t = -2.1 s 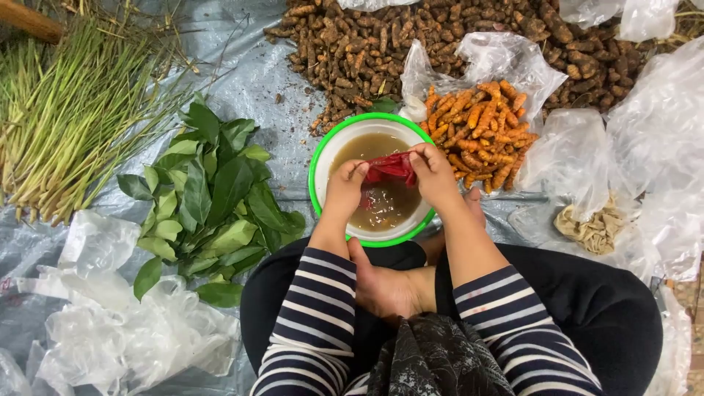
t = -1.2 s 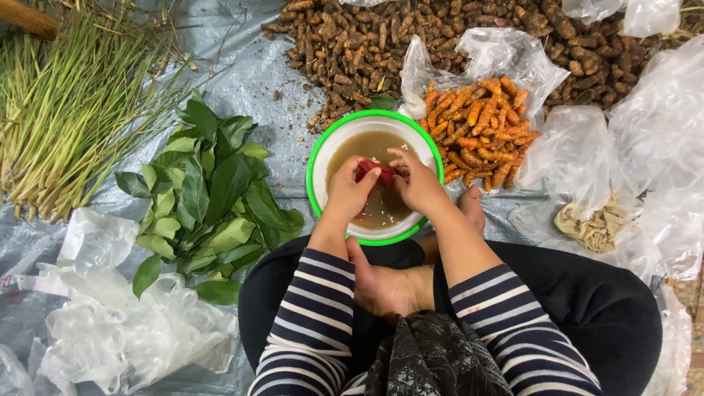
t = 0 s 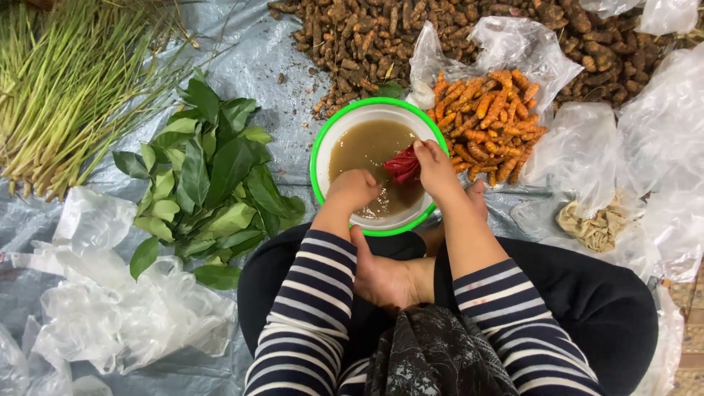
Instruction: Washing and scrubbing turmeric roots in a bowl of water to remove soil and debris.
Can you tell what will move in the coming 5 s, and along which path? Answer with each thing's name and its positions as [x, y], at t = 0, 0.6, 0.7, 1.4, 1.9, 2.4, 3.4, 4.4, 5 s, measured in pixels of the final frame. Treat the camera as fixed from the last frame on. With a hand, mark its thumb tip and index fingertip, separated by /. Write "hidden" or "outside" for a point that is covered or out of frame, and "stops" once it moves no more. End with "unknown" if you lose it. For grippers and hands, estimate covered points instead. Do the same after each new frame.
red mesh scrubbing cloth: [403, 165] [409, 152] [405, 155] [388, 159] [373, 159] [381, 159] [376, 168] [395, 175] [399, 165]
orange turmeric root: hidden hidden hidden [368, 169] [366, 168] [365, 165] [363, 160] [374, 160] [390, 164]
left hand: [374, 191]/[372, 189] [383, 189]/[380, 168] [379, 191]/[380, 177] [358, 161]/[362, 153] [385, 176]/[370, 156] [388, 182]/[386, 167] [351, 153]/[353, 146] [363, 157]/[366, 144] [395, 174]/[385, 158]
right hand: [416, 143]/[411, 151] [416, 145]/[413, 139] [408, 148]/[404, 141] [393, 159]/[391, 147] [373, 169]/[374, 160] [385, 168]/[383, 158] [383, 176]/[376, 175] [406, 159]/[399, 155] [405, 153]/[402, 147]

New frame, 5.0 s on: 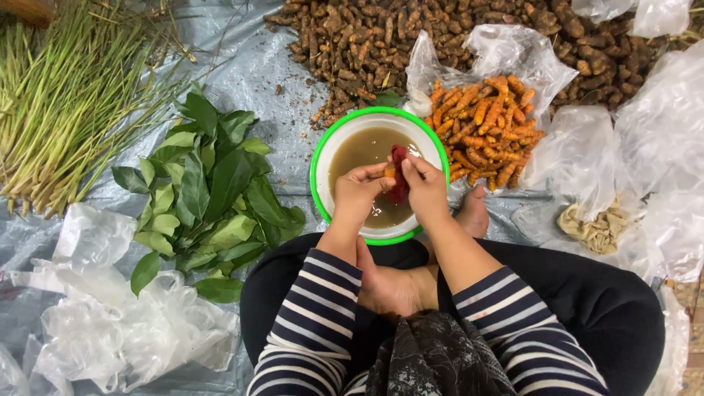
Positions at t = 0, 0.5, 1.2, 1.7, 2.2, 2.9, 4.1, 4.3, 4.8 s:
red mesh scrubbing cloth: [398, 173] [377, 192] [391, 181] [397, 180] [391, 190] [388, 181] [380, 181] [390, 182] [382, 192]
orange turmeric root: [389, 172] [369, 162] [381, 173] [388, 178] [382, 173] [372, 170] [381, 176] [382, 177] [372, 168]
left hand: [394, 182]/[384, 166] [370, 167]/[368, 153] [377, 174]/[376, 161] [383, 178]/[385, 165] [384, 183]/[380, 164] [369, 175]/[367, 160] [379, 177]/[376, 159] [380, 182]/[378, 166] [376, 177]/[371, 160]
right hand: [404, 161]/[401, 155] [375, 192]/[380, 189] [389, 171]/[389, 162] [399, 165]/[395, 156] [392, 171]/[384, 171] [396, 172]/[391, 157] [384, 175]/[372, 170] [391, 171]/[384, 162] [383, 201]/[385, 201]

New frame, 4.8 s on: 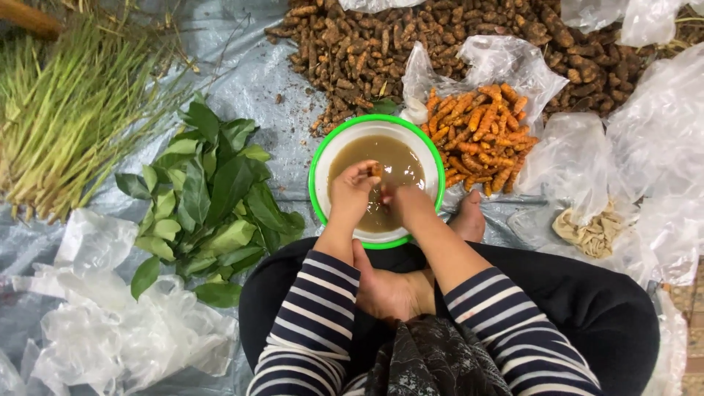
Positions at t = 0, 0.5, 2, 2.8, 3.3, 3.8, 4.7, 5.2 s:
red mesh scrubbing cloth: [385, 195] [383, 180] hidden hidden [386, 182] [411, 168] [393, 170] [389, 182]
orange turmeric root: [375, 171] [369, 168] [371, 180] [449, 123] hidden hidden hidden hidden
left hand: [379, 179]/[374, 162] [373, 174]/[366, 162] [367, 176]/[373, 173] [450, 135]/[440, 117] [349, 186]/[353, 169] [362, 205]/[358, 196] [350, 171]/[351, 164] [359, 172]/[363, 164]
right hand: [386, 203]/[388, 203] [387, 170]/[384, 159] [375, 185]/[385, 186] [385, 193]/[383, 188] [390, 187]/[381, 173] [399, 163]/[407, 157] [388, 180]/[385, 163] [382, 178]/[385, 181]

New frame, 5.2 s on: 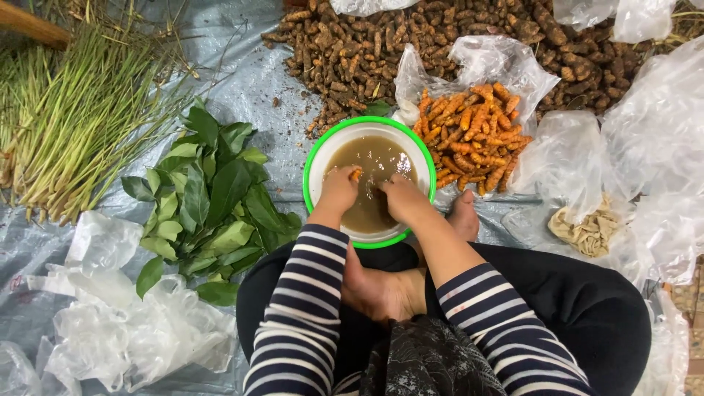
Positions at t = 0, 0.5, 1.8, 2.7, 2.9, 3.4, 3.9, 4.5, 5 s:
red mesh scrubbing cloth: [384, 187] [379, 184] [380, 202] [380, 207] [371, 189] [376, 194] [389, 190] [383, 184] [391, 186]
small orange turmeric root: [355, 174] [358, 186] [366, 176] [373, 185] [364, 180] [365, 178] [366, 175] [381, 189] [382, 188]
left hand: [354, 178]/[359, 170] [360, 191]/[362, 182] [362, 178]/[366, 164] [379, 192]/[374, 178] [367, 182]/[362, 178] [368, 183]/[366, 188] [369, 180]/[364, 167] [379, 196]/[378, 177] [379, 197]/[380, 176]
right hand: [377, 183]/[381, 186] [382, 189]/[375, 177] [382, 205]/[384, 204] [383, 186]/[372, 166] [379, 190]/[367, 168] [382, 187]/[370, 172] [398, 168]/[390, 165] [387, 179]/[383, 172] [395, 174]/[390, 169]

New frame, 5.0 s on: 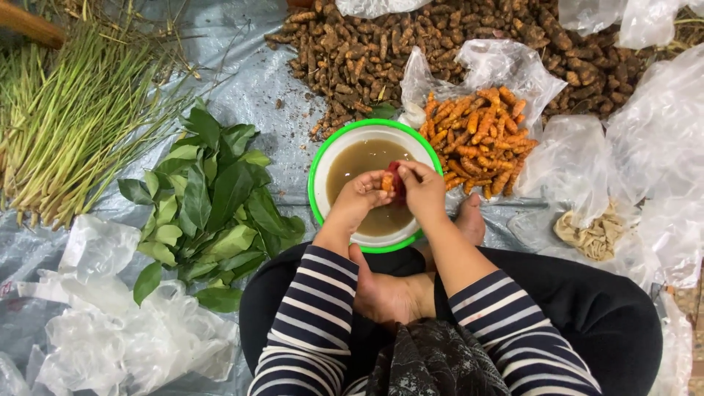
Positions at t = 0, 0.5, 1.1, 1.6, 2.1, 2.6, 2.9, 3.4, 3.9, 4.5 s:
red mesh scrubbing cloth: [397, 181] [383, 182] [390, 192] [394, 189] [383, 196] [382, 198] [382, 198] [406, 182] [393, 201] [390, 186]
small orange turmeric root: [387, 184] [372, 172] [371, 169] [383, 179] [365, 164] [444, 134] hidden hidden hidden hidden
left hand: [385, 193]/[385, 172] [373, 177]/[370, 166] [370, 174]/[368, 158] [377, 179]/[382, 173] [362, 171]/[359, 160] [432, 142]/[424, 124] [387, 185]/[372, 184] [375, 214]/[369, 194] [364, 211]/[369, 197] [374, 179]/[372, 170]
right hand: [402, 169]/[397, 164] [382, 179]/[380, 167] [395, 172]/[389, 161] [397, 168]/[390, 162] [380, 183]/[383, 173] [377, 207]/[382, 203] [382, 204]/[388, 207] [402, 178]/[405, 165] [397, 219]/[390, 207] [387, 195]/[381, 168]

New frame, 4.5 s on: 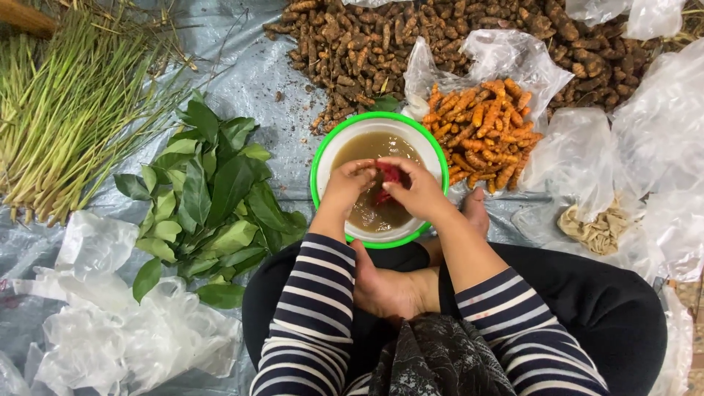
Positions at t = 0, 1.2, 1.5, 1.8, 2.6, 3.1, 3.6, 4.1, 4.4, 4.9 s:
red mesh scrubbing cloth: [388, 178] [402, 176] [402, 177] [397, 172] [393, 169] [388, 174] [383, 172] [388, 195] [385, 199] [387, 169]
knobby brownish turmeric root: hidden [375, 169] [375, 172] [389, 164] [376, 167] [377, 167] [378, 170] [380, 172] [380, 170] [385, 185]
left hand: [372, 172]/[370, 163] [385, 173]/[378, 155] [384, 176]/[373, 158] [389, 169]/[387, 156] [371, 167]/[371, 159] [378, 171]/[377, 159] [382, 175]/[386, 162] [374, 172]/[379, 157] [374, 167]/[379, 152] [380, 174]/[385, 168]
right hand: [386, 188]/[380, 160] [412, 169]/[407, 161] [415, 170]/[417, 166] [397, 178]/[397, 170] [402, 173]/[392, 176] [396, 176]/[391, 177] [387, 178]/[387, 174] [393, 177]/[391, 176] [386, 202]/[391, 201] [386, 173]/[384, 168]

